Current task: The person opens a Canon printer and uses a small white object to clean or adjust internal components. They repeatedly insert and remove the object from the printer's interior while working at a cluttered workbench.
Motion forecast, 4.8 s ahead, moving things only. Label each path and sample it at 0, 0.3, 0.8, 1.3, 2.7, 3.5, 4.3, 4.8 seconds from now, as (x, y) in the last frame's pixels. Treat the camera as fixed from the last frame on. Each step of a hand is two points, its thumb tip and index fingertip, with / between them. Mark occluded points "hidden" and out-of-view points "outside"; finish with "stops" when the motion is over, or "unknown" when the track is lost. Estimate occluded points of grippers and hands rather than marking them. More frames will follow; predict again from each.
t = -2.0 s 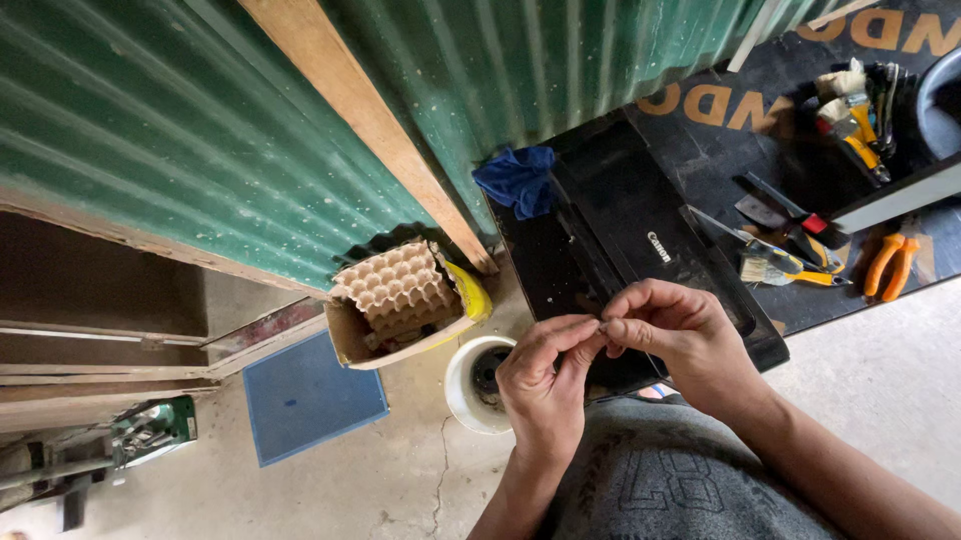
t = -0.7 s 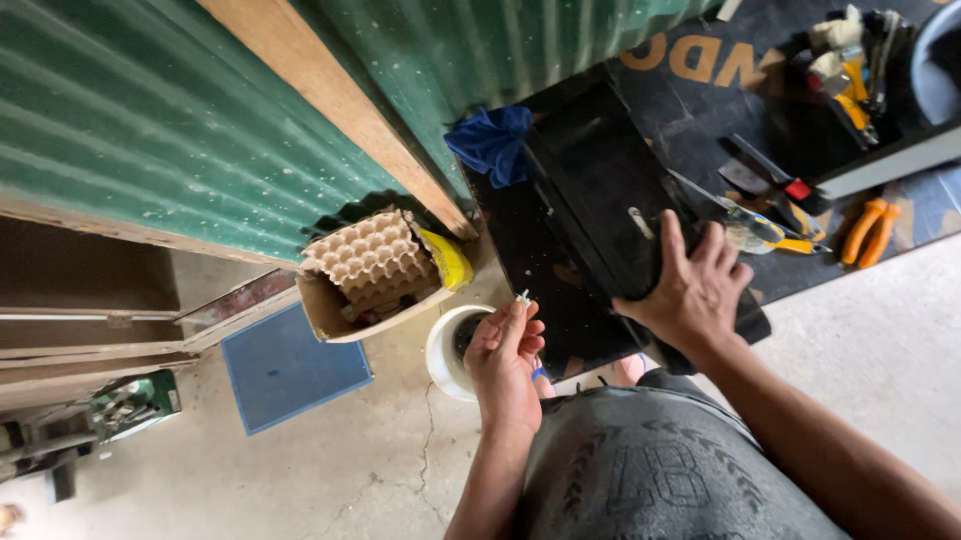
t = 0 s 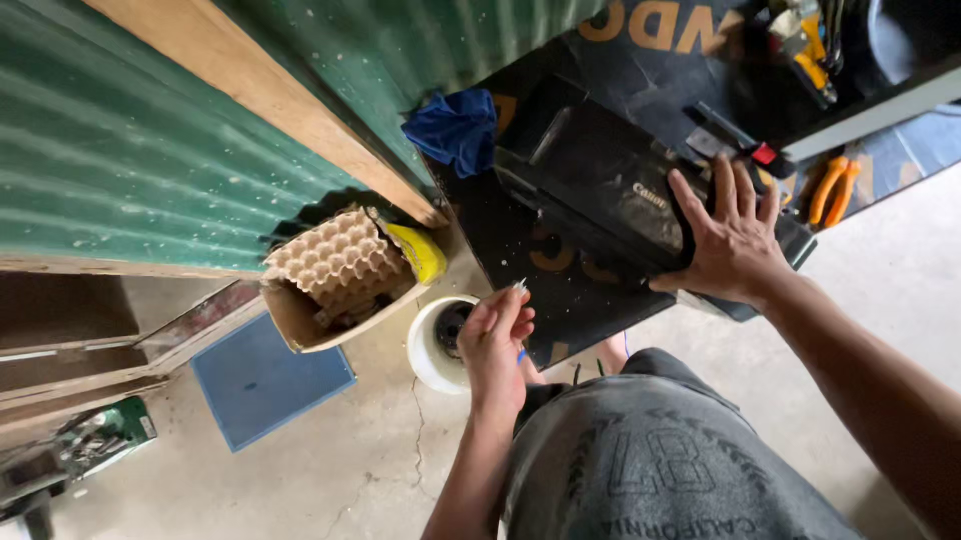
black Canon printer: (646, 202) (611, 208) (548, 198) (564, 217) (583, 219) (593, 222) (605, 197) (617, 177)
blue cloth: (452, 131) (452, 131) (452, 131) (360, 118) (512, 275) (532, 311) (473, 285) (442, 147)
small white plastic part: (520, 285) (521, 280) (581, 187) (605, 199) (616, 193) (624, 199) (629, 171) (641, 152)
left hand: (512, 295)/(517, 290) (508, 292)/(514, 283) (427, 206)/(407, 188) (435, 182)/(428, 164) (551, 330)/(575, 322) (555, 352)/(573, 343) (485, 311)/(488, 307) (454, 148)/(426, 98)
right hand: (652, 287)/(672, 168) (553, 287)/(552, 269) (592, 201)/(594, 199) (621, 218)/(613, 208) (633, 214)/(629, 209) (641, 215)/(639, 211) (637, 183)/(641, 181) (650, 154)/(657, 150)

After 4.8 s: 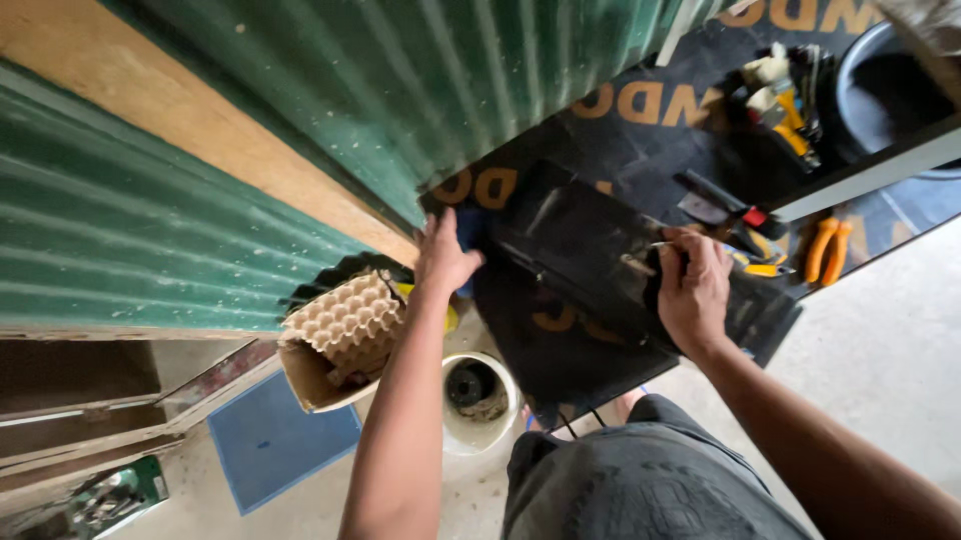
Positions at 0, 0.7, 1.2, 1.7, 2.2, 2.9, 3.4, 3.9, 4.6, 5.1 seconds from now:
black Canon printer: (638, 267) (643, 264) (617, 266) (592, 276) (584, 285) (610, 276) (573, 335) (530, 400) (534, 394) (542, 394)
blue cloth: (468, 240) (433, 278) stops
small white plastic part: (658, 245) (627, 268) (519, 325) (531, 342) (531, 339) (533, 337) hidden hidden hidden hidden
left hand: (481, 241)/(452, 200) (616, 276)/(620, 268) (514, 330)/(516, 328) (531, 348)/(536, 342) (529, 338)/(545, 321) (535, 338)/(540, 331) (490, 383)/(494, 360) (444, 429)/(451, 425) (457, 433)/(463, 421) (459, 433)/(465, 426)
right hand: (666, 246)/(673, 243) (637, 270)/(627, 271) (586, 336)/(605, 223) (574, 322)/(588, 213) (588, 321)/(597, 207) (601, 304)/(616, 189) (606, 323)/(634, 244) (573, 375)/(574, 331) (574, 352)/(573, 333) (579, 352)/(607, 332)

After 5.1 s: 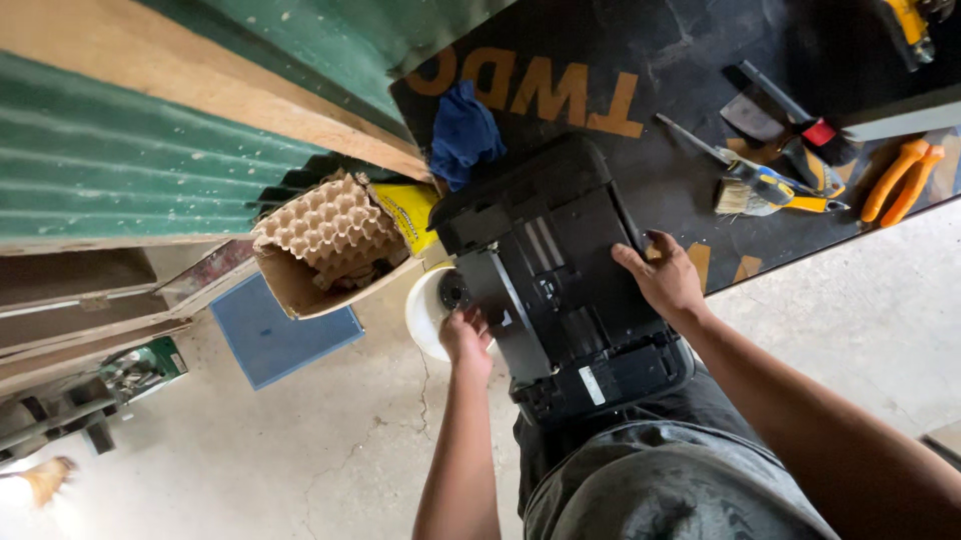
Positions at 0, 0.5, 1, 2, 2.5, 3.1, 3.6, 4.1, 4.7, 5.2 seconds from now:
black Canon printer: (559, 285) (569, 276) (578, 279) (557, 238) (565, 242) (595, 240) (599, 258) (598, 244) (566, 230) (566, 230)
small white plastic part: hidden hidden hidden (520, 210) (537, 221) (548, 230) (537, 240) (517, 248) (531, 298) (539, 312)
left hand: (459, 307)/(467, 300) (477, 286)/(484, 283) (469, 292)/(480, 279) (518, 215)/(513, 214) (534, 228)/(532, 225) (542, 236)/(539, 230) (530, 246)/(530, 245) (513, 257)/(513, 245) (527, 310)/(529, 304) (525, 322)/(537, 315)
right hand: (616, 250)/(650, 231) (626, 240)/(657, 239) (646, 233)/(664, 243) (612, 264)/(582, 267) (607, 264)/(586, 284) (592, 280)/(604, 241) (663, 331)/(670, 319) (616, 311)/(624, 271) (615, 331)/(613, 322) (589, 328)/(581, 316)

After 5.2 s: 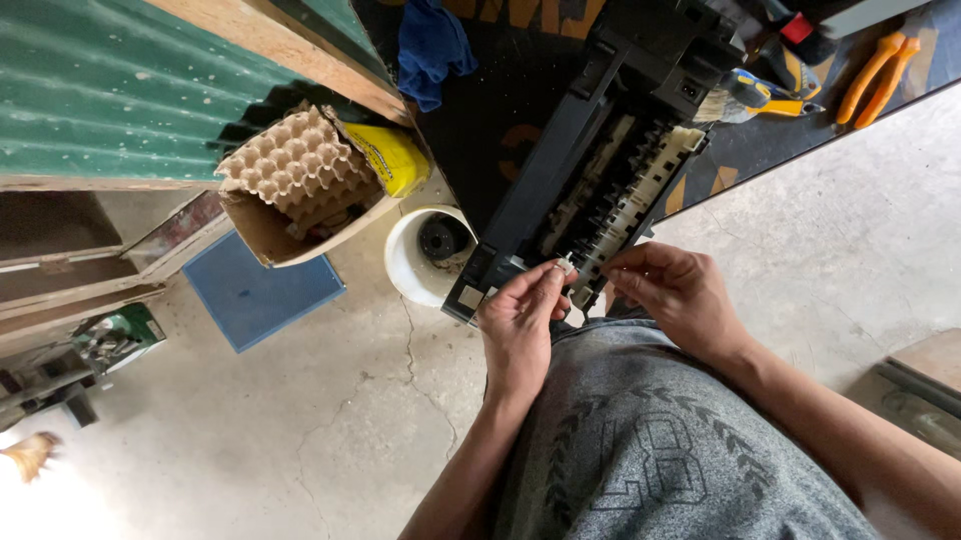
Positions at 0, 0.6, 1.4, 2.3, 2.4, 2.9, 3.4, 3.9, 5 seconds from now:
small white plastic part: (565, 264) (557, 293) (560, 301) (560, 282) (559, 282) (551, 282) (549, 281) (551, 284) (562, 291)
left hand: (551, 276)/(562, 267) (549, 303)/(553, 293) (554, 301)/(555, 286) (550, 285)/(546, 270) (551, 285)/(546, 268) (543, 278)/(540, 273) (542, 278)/(536, 272) (549, 283)/(541, 275) (568, 295)/(561, 283)
right hand: (616, 275)/(606, 265) (577, 296)/(574, 291) (574, 328)/(556, 299) (583, 291)/(574, 292) (583, 291)/(574, 292) (575, 292)/(564, 284) (573, 291)/(563, 283) (575, 288)/(566, 285) (591, 290)/(589, 283)

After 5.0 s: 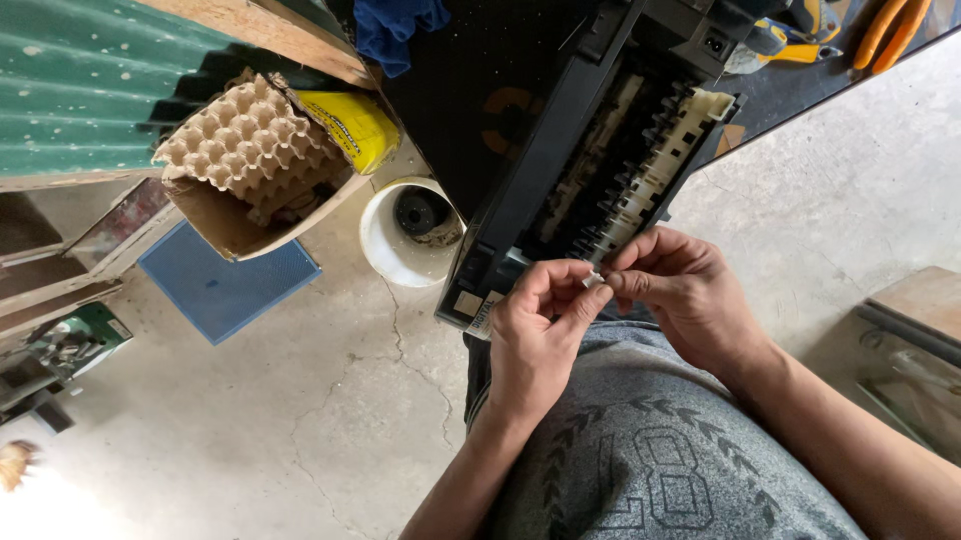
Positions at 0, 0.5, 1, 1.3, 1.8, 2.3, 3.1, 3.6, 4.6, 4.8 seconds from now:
black Canon printer: (601, 158) (601, 158) (601, 158) (601, 158) (601, 158) (601, 158) (633, 132) (631, 129) (612, 132) (612, 132)
small white plastic part: (592, 279) (605, 266) (604, 256) (606, 247) (607, 229) (600, 218) (607, 178) (608, 183) (551, 239) (560, 228)
left hand: (602, 287)/(591, 271) (608, 274)/(605, 255) (611, 263)/(604, 247) (612, 257)/(603, 244) (613, 236)/(607, 223) (603, 224)/(599, 217) (608, 179)/(595, 178) (609, 185)/(594, 187) (556, 244)/(538, 241) (563, 235)/(549, 231)
right hand: (625, 275)/(621, 266) (630, 260)/(627, 251) (633, 250)/(633, 240) (635, 245)/(638, 237) (667, 217)/(663, 213) (697, 202)/(690, 200) (725, 219)/(713, 209) (732, 224)/(720, 211) (679, 246)/(670, 234) (680, 242)/(674, 228)

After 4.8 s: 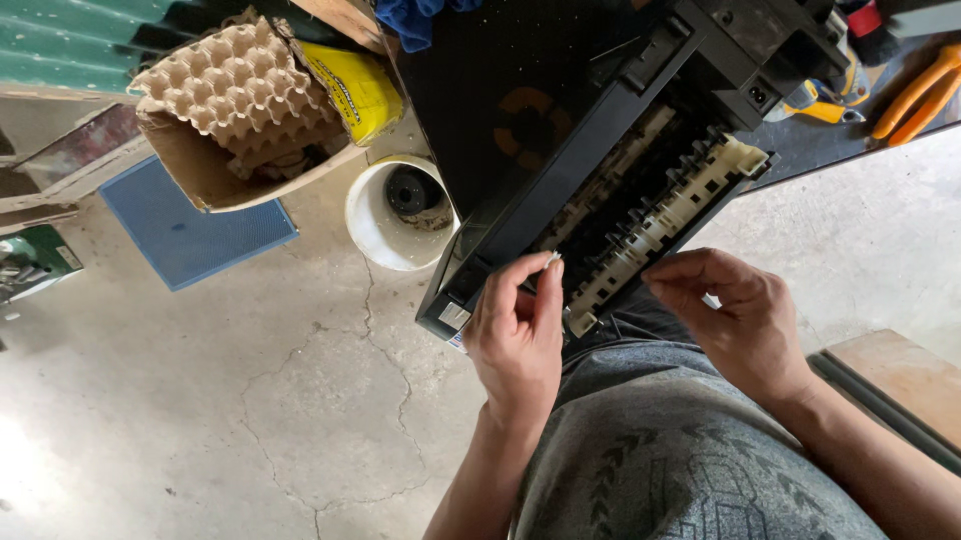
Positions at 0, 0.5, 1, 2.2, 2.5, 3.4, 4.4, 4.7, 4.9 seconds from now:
black Canon printer: (623, 174) (627, 182) (627, 179) (597, 220) stops
small white plastic part: (554, 258) (609, 197) (609, 196) (646, 288) (657, 316) (664, 311) (658, 303) stops
left hand: (556, 266)/(543, 260) (605, 199)/(597, 197) (606, 206)/(596, 202) (624, 332)/(625, 329) (655, 330)/(620, 315) (654, 325)/(640, 319) (656, 320)/(638, 313) (653, 319)/(637, 308) (652, 319)/(633, 307)
right hand: (663, 286)/(658, 272) (680, 285)/(675, 272) (698, 270)/(696, 260) (649, 343)/(640, 329) (685, 308)/(669, 292) (686, 303)/(670, 290) (682, 296)/(666, 286) (678, 282)/(661, 274) (680, 283)/(659, 270)

